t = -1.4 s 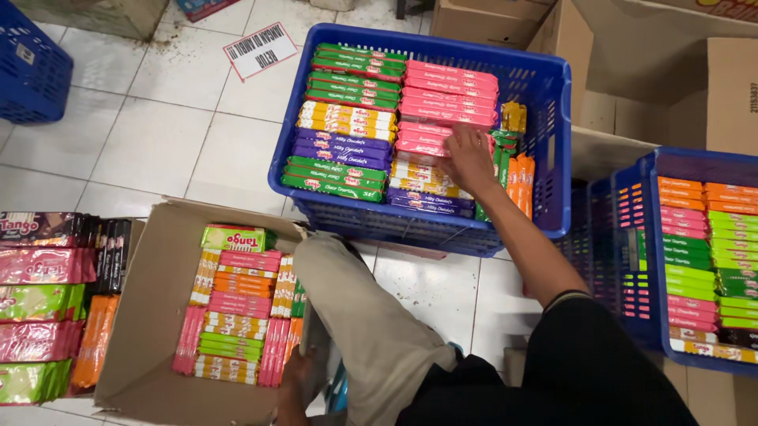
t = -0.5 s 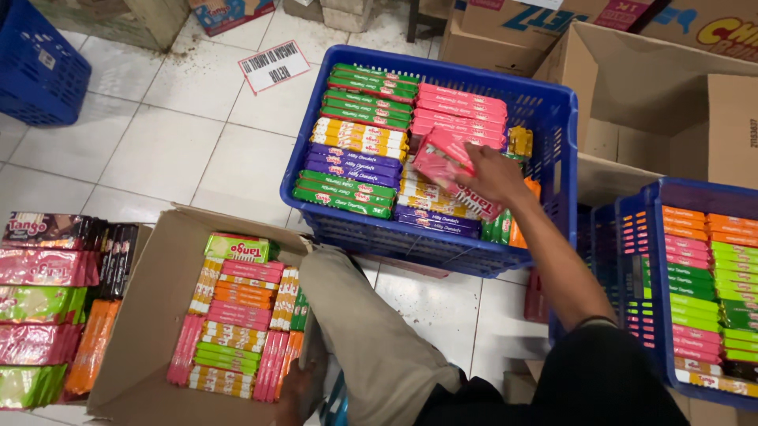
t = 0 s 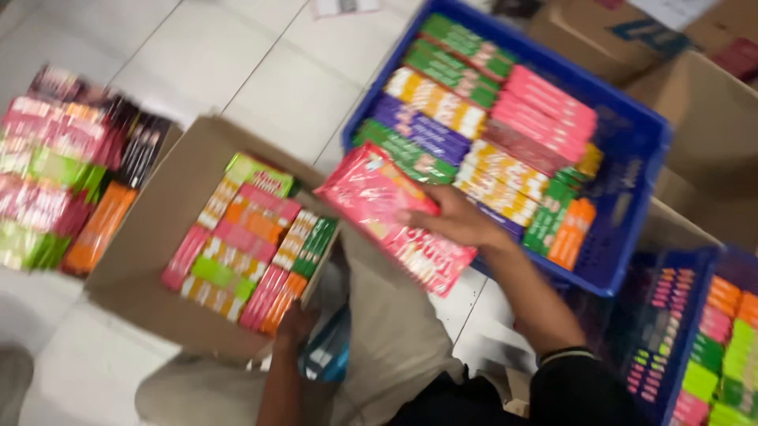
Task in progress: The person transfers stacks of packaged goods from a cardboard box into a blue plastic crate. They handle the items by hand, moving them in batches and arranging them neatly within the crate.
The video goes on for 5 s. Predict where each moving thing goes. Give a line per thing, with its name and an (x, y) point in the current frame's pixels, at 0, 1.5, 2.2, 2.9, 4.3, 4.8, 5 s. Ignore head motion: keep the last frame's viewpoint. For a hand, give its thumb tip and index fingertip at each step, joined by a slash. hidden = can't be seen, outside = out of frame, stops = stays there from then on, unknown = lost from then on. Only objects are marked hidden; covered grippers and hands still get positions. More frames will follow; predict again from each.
stack of pink wafer packs: (394, 219) (311, 188) (298, 181) stops
stack of pink wafer packs: (535, 128) (535, 128) (535, 128) (535, 128) (528, 125) (553, 128) (540, 124)
open cardboard box of wafers: (225, 243) (246, 260) (242, 258) (229, 219) (225, 223) stops
left hand: (326, 306)/(307, 299) (326, 307)/(304, 292) (322, 305)/(303, 289) (310, 305)/(311, 286) (304, 303)/(293, 288) stops
right hand: (403, 224)/(398, 205) (309, 203)/(334, 184) (315, 232)/(317, 211) (312, 191)/(308, 177) (527, 153)/(556, 114) (557, 152)/(579, 128) (556, 145)/(559, 119)

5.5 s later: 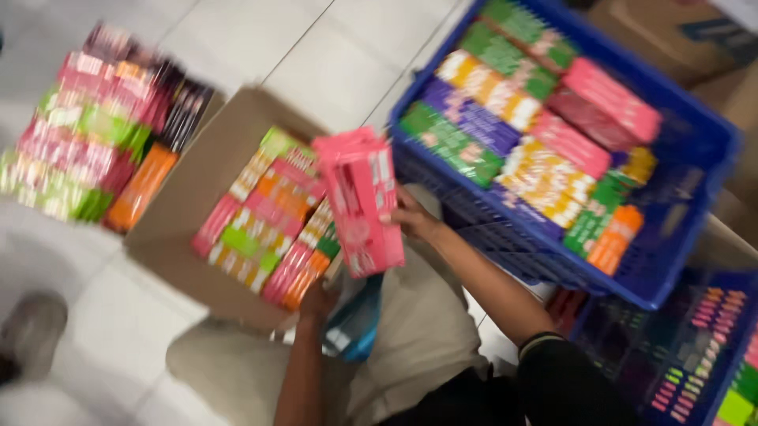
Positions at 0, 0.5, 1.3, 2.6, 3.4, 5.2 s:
stack of pink wafer packs: (360, 201) (311, 168) (358, 187) (348, 182) (350, 197) (350, 197)
stack of pink wafer packs: (610, 102) (610, 102) (610, 102) (610, 102) (610, 102) (633, 136)
open cardboard box of wafers: (251, 211) (258, 220) (253, 225) (264, 222) (251, 213) (270, 206)
left hand: (345, 284)/(327, 275) (348, 289)/(336, 287) (345, 266)/(330, 274) (353, 276)/(340, 262) (338, 293)/(341, 272) (333, 265)/(338, 272)
right hand: (382, 226)/(368, 186) (310, 195)/(328, 164) (351, 199)/(382, 183) (328, 215)/(321, 178) (405, 224)/(405, 202) (641, 156)/(637, 145)

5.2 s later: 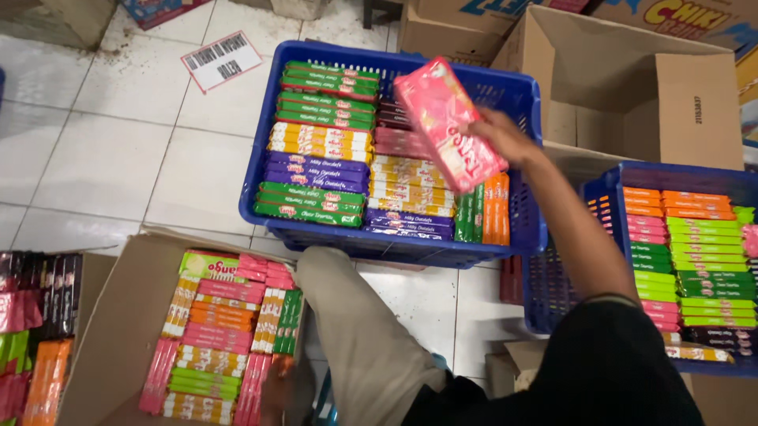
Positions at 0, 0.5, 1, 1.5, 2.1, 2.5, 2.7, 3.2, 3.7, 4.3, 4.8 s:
stack of pink wafer packs: (449, 124) (262, 346) (203, 377) (185, 297) (192, 268) (199, 267) (202, 267) (207, 269) stops
stack of green wafer packs: (309, 204) (309, 204) (309, 204) (309, 204) (309, 204) (309, 204) (309, 204) (309, 204) (309, 204) (309, 204) (297, 215)
open cardboard box of wafers: (195, 337) (160, 387) (164, 366) (199, 360) (164, 349) (158, 346) (159, 345) (159, 346) (159, 337) (187, 340) (189, 365)
left hand: (288, 355)/(296, 359) (255, 380)/(272, 344) (209, 368)/(207, 383) (186, 296)/(184, 306) (184, 273)/(188, 285) (176, 267)/(182, 278) (176, 264)/(180, 276) (188, 271)/(191, 284) (235, 308)/(236, 315) (294, 368)/(290, 348) (294, 379)/(301, 381)
right hand: (463, 137)/(460, 126) (294, 340)/(280, 309) (244, 287)/(243, 261) (237, 262)/(254, 246) (208, 266)/(228, 255) (211, 265)/(225, 257) (212, 264)/(225, 256) (210, 267)/(225, 256) (210, 261)/(209, 240) (368, 262)/(361, 258) (321, 234)/(309, 214)

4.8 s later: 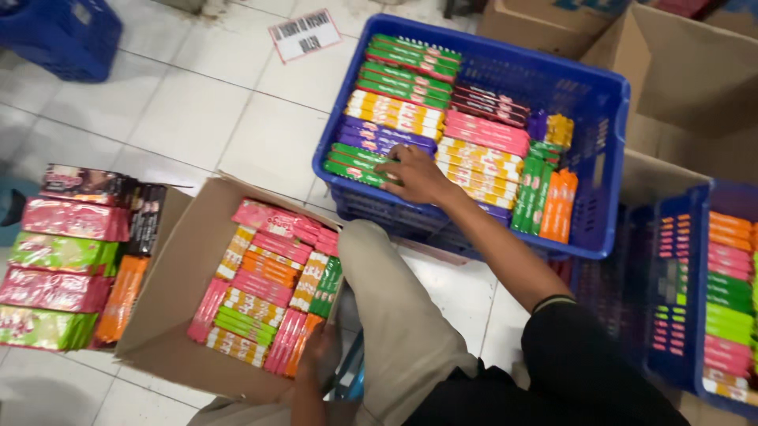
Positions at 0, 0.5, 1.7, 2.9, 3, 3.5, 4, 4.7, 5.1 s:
stack of green wafer packs: (365, 167) (369, 168) (411, 175) (236, 310) (257, 335) (319, 297) (322, 289) stops
open cardboard box of wafers: (243, 290) (241, 292) (232, 297) (219, 303) (228, 306) (234, 294) (229, 292) (217, 284) (235, 278)
left hand: (331, 325)/(335, 330) (335, 326)/(333, 325) (324, 322)/(325, 322) (262, 323)/(217, 314) (278, 323)/(240, 308) (331, 287)/(312, 270) (326, 279)/(315, 272) (341, 303)/(341, 290) (322, 309)/(323, 292)
right hand: (384, 190)/(375, 169) (386, 193)/(384, 161) (420, 192)/(420, 161) (293, 251)/(285, 227) (289, 240)/(276, 214) (282, 218)/(283, 191) (286, 220)/(284, 195) (273, 227)/(267, 219) (386, 199)/(380, 185)

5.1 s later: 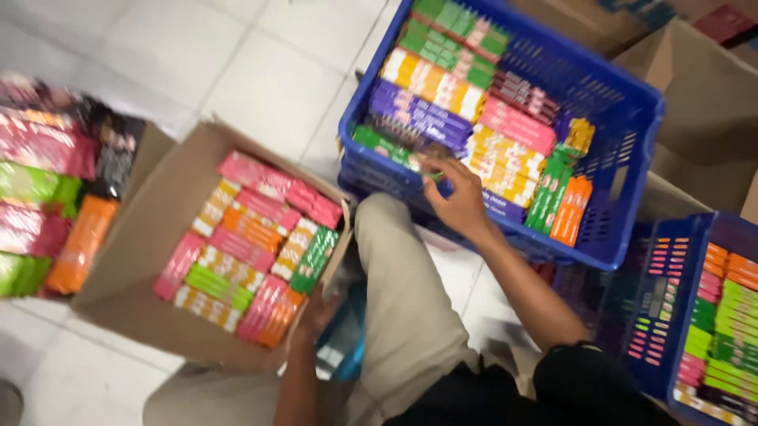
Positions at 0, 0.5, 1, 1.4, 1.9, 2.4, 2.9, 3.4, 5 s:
stack of purple wafer packs: (420, 118) (405, 119) (401, 121) (420, 121) (299, 239) (232, 332) (267, 332) (269, 330) (250, 322)
open cardboard box of wafers: (225, 243) (218, 255) (223, 251) (223, 256) (192, 275) (212, 269) (234, 262) (227, 261) (181, 267)
left hand: (318, 285)/(318, 267) (334, 293)/(319, 284) (329, 298)/(317, 289) (329, 301)/(319, 294) (282, 255)/(273, 238) (267, 318)/(232, 294) (278, 307)/(273, 303) (298, 313)/(275, 308) (283, 300)/(262, 304)
right hand: (422, 182)/(419, 166) (405, 155)/(420, 123) (401, 152)/(417, 108) (429, 137)/(443, 108) (313, 249)/(310, 226) (299, 208)/(295, 180) (293, 182)/(300, 154) (284, 181)/(289, 164) (270, 194)/(264, 174)

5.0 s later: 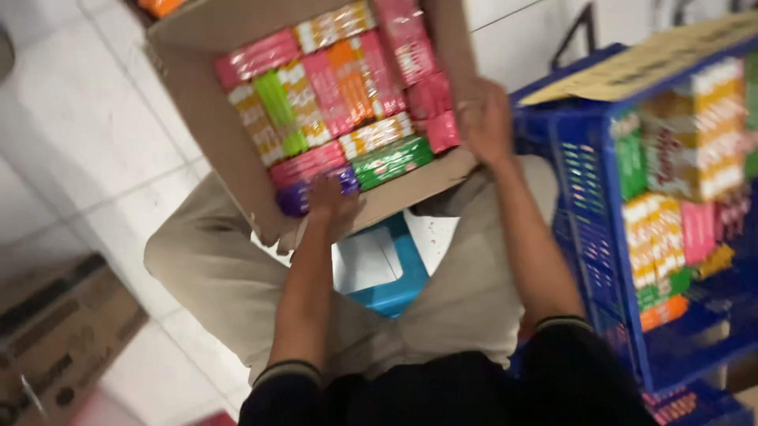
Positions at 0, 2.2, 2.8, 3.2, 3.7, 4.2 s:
stack of yellow-and-white wafer packs: (699, 130) (676, 139) (403, 146) (308, 140) (315, 172) (310, 174)
open cardboard box of wafers: (320, 106) (352, 115) (347, 116) (333, 106) (335, 95) (326, 98)
left hand: (366, 198)/(337, 182) (396, 210)/(391, 201) (429, 156)/(389, 139) (334, 156)/(322, 109) (345, 181)/(331, 156) (343, 168)/(320, 155)
right hand: (465, 104)/(476, 75) (677, 200)/(745, 174) (544, 167)/(548, 139) (476, 103)/(510, 66) (465, 74)/(492, 59) (459, 78)/(486, 61)

